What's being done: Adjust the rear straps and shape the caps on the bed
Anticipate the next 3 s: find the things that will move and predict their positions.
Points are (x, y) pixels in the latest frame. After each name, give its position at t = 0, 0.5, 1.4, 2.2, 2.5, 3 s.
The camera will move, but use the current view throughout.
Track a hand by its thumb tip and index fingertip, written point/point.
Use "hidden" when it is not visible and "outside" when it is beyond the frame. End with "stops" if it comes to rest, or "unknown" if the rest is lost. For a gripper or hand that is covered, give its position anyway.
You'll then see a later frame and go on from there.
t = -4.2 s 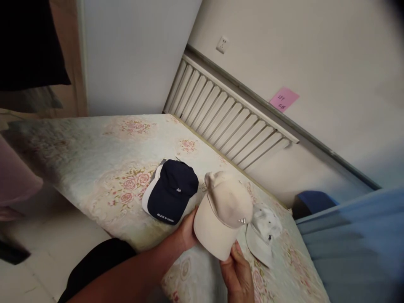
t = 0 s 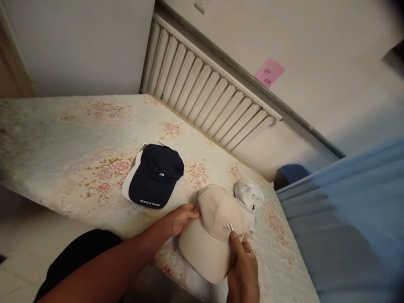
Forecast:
beige baseball cap: (213, 230) (214, 229) (215, 233) (214, 224) (211, 219) (222, 213)
left hand: (201, 216)/(202, 211) (202, 215)/(201, 211) (204, 217)/(206, 215) (202, 208)/(205, 209) (199, 206)/(205, 213) (197, 196)/(202, 205)
right hand: (233, 231)/(233, 227) (235, 233)/(235, 227) (235, 234)/(229, 229) (244, 238)/(248, 231) (234, 238)/(240, 221) (241, 228)/(248, 215)

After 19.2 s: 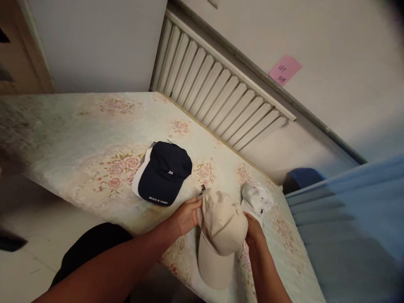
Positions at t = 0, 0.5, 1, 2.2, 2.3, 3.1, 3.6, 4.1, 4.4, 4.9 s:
beige baseball cap: (222, 232) (218, 226) (220, 226) (220, 226) (220, 229) (250, 266) (257, 276) (262, 280) (270, 290) (270, 281)
left hand: (205, 201)/(208, 198) (199, 194)/(207, 194) (199, 194)/(209, 194) (216, 223)/(217, 214) (217, 227)/(218, 217) (231, 261)/(233, 253) (232, 261)/(234, 255) (234, 262)/(234, 254) (247, 275)/(248, 269) (247, 293)/(245, 296)
right hand: (240, 213)/(238, 213) (215, 261)/(218, 259) (212, 263)/(219, 255) (248, 258)/(243, 241) (246, 262)/(246, 245) outside/(252, 271) outside/(267, 279) outside/(270, 276) outside/(266, 277) (284, 301)/(272, 269)

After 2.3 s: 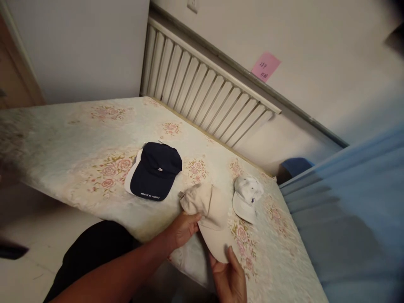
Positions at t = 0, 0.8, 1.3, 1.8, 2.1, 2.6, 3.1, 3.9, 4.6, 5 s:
beige baseball cap: (209, 217) (235, 246) (242, 254) (245, 257) (251, 263) (252, 256) (252, 255) (248, 251) (238, 242) (233, 235)
left hand: (204, 214)/(207, 207) (218, 242)/(220, 237) (219, 243)/(221, 238) (220, 244)/(221, 237) (231, 253)/(233, 248) (230, 267)/(230, 271) (208, 271)/(209, 278) (201, 269)/(205, 276) (222, 260)/(215, 257) (209, 245)/(207, 243)
right hand: (232, 244)/(235, 230) (248, 277)/(239, 251) (257, 280)/(252, 257) (261, 278)/(254, 254) (255, 282)/(249, 253) (262, 270)/(255, 247) (269, 265)/(263, 245) (265, 259)/(257, 241) (246, 243)/(243, 240) (230, 254)/(227, 240)

